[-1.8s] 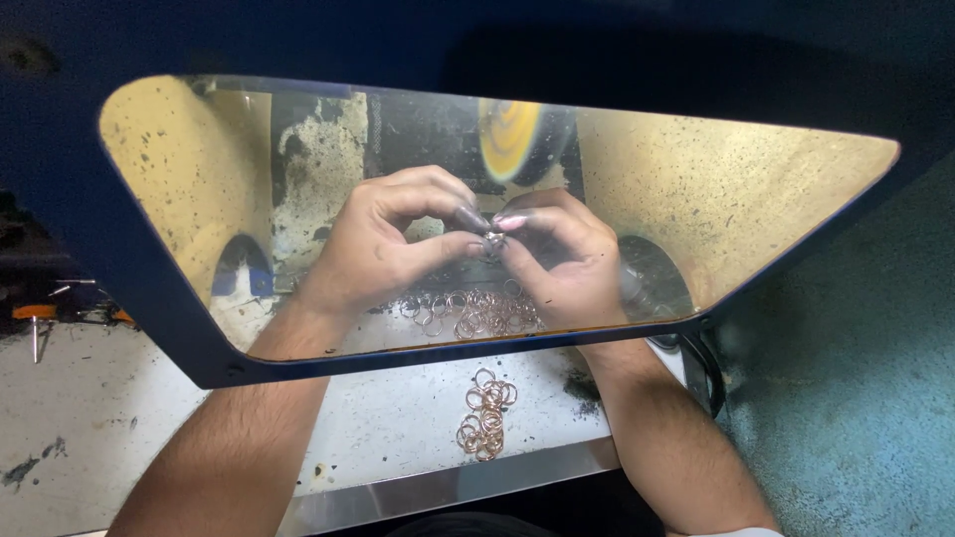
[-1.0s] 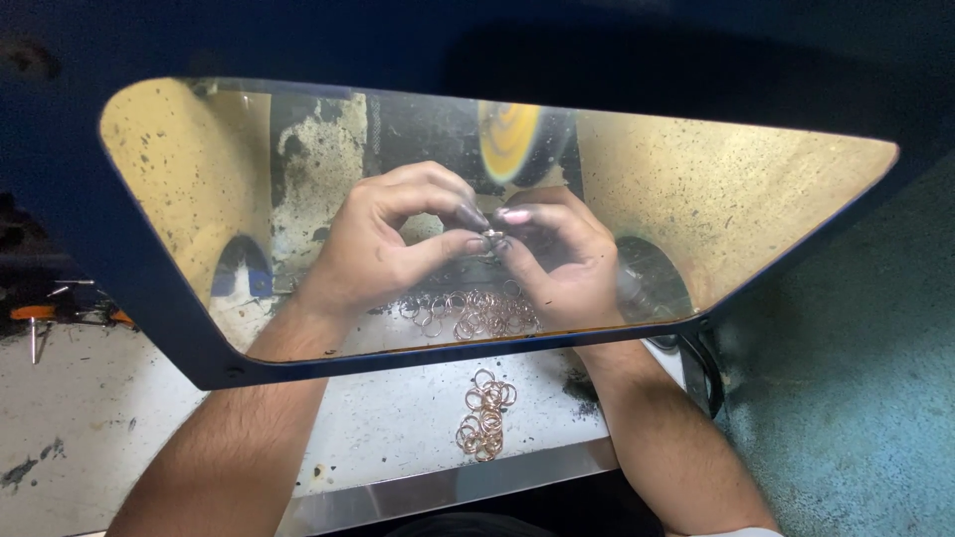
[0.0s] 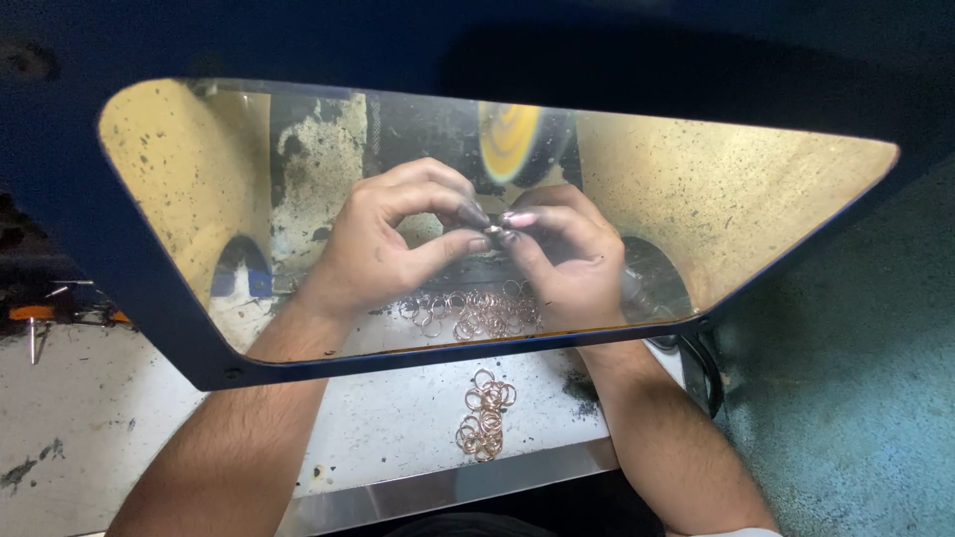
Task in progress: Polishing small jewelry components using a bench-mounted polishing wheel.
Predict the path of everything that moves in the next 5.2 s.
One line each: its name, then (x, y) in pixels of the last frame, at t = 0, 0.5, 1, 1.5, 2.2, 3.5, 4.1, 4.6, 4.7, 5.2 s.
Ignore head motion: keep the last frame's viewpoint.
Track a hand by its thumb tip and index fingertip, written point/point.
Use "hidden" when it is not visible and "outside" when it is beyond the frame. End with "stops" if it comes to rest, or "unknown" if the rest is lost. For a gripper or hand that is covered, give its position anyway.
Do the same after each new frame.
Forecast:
small shiny metal ring: (497, 233) (495, 233) (500, 234) (494, 223) (489, 184) (510, 219) (501, 212) (493, 180) (491, 182) (512, 200)
left hand: (485, 236)/(484, 221) (484, 234)/(487, 224) (487, 236)/(498, 236) (496, 241)/(503, 228) (495, 195)/(504, 189) (508, 235)/(506, 229) (493, 218)/(493, 204) (489, 185)/(489, 183) (489, 185)/(490, 180) (507, 212)/(506, 198)
right hand: (509, 229)/(508, 220) (506, 230)/(507, 222) (510, 231)/(504, 226) (498, 224)/(494, 205) (500, 190)/(495, 192) (513, 229)/(515, 220) (508, 219)/(514, 207) (501, 193)/(492, 196) (502, 192)/(492, 199) (513, 212)/(506, 209)

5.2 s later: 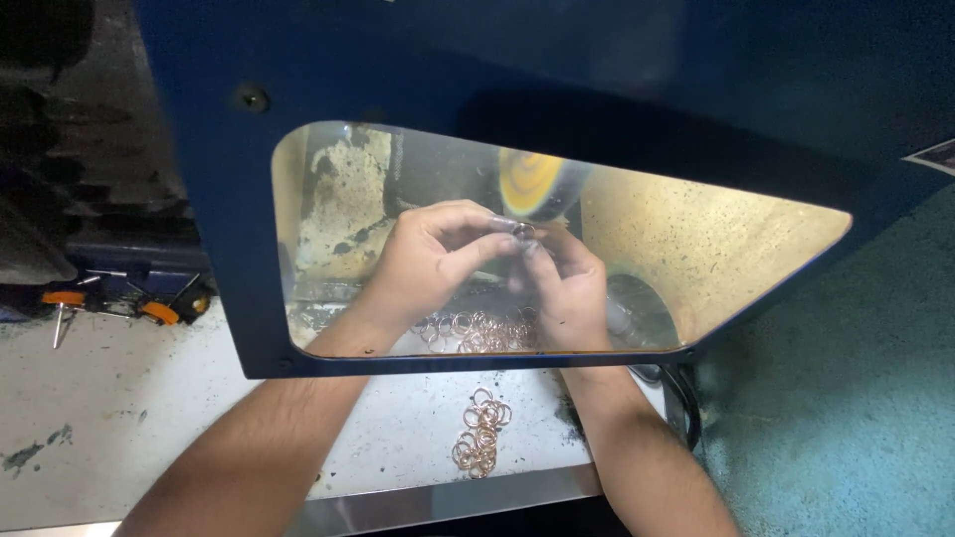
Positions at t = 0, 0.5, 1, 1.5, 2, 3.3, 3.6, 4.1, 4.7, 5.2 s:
small shiny metal ring: (524, 233) (511, 215) (525, 242) (511, 219) (520, 233) (514, 222) (516, 222) (512, 217) (526, 247) (505, 214)
left hand: (521, 243)/(521, 230) (516, 233)/(514, 225) (517, 246)/(517, 235) (506, 215)/(505, 218) (516, 234)/(510, 231) (511, 223)/(507, 228) (513, 223)/(508, 228) (505, 217)/(505, 224) (519, 253)/(512, 244) (514, 223)/(509, 229)
right hand: (522, 243)/(515, 240) (515, 225)/(506, 235) (530, 238)/(527, 234) (510, 222)/(499, 231) (513, 242)/(507, 239) (514, 221)/(499, 231) (515, 225)/(502, 227) (507, 218)/(499, 221) (525, 249)/(520, 240) (514, 222)/(506, 228)

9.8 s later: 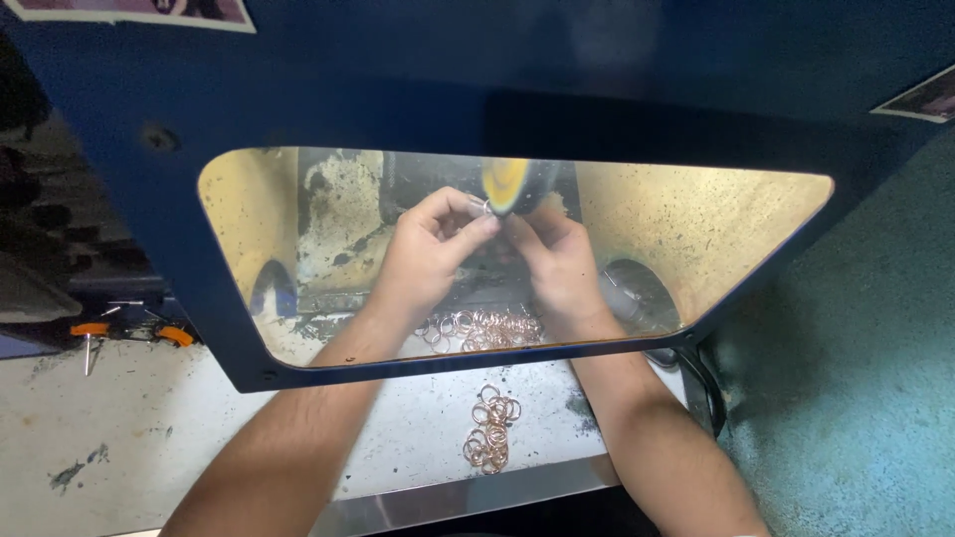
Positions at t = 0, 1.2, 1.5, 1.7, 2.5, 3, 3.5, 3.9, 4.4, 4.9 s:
small shiny metal ring: (491, 210) (500, 219) (501, 224) (499, 221) (499, 213) (492, 208) (486, 238) (496, 237) (509, 224) (507, 221)
left hand: (504, 224)/(497, 220) (501, 222)/(502, 223) (496, 237)/(488, 219) (496, 228)/(492, 222) (506, 220)/(505, 217) (494, 220)/(489, 218) (476, 238)/(476, 226) (487, 244)/(486, 231) (498, 234)/(497, 221) (496, 224)/(504, 226)
right hand: (500, 216)/(488, 219) (507, 220)/(498, 231) (503, 223)/(500, 219) (499, 227)/(486, 222) (504, 225)/(495, 225) (501, 224)/(498, 231) (500, 240)/(494, 230) (505, 239)/(502, 232) (511, 232)/(515, 224) (507, 226)/(506, 220)

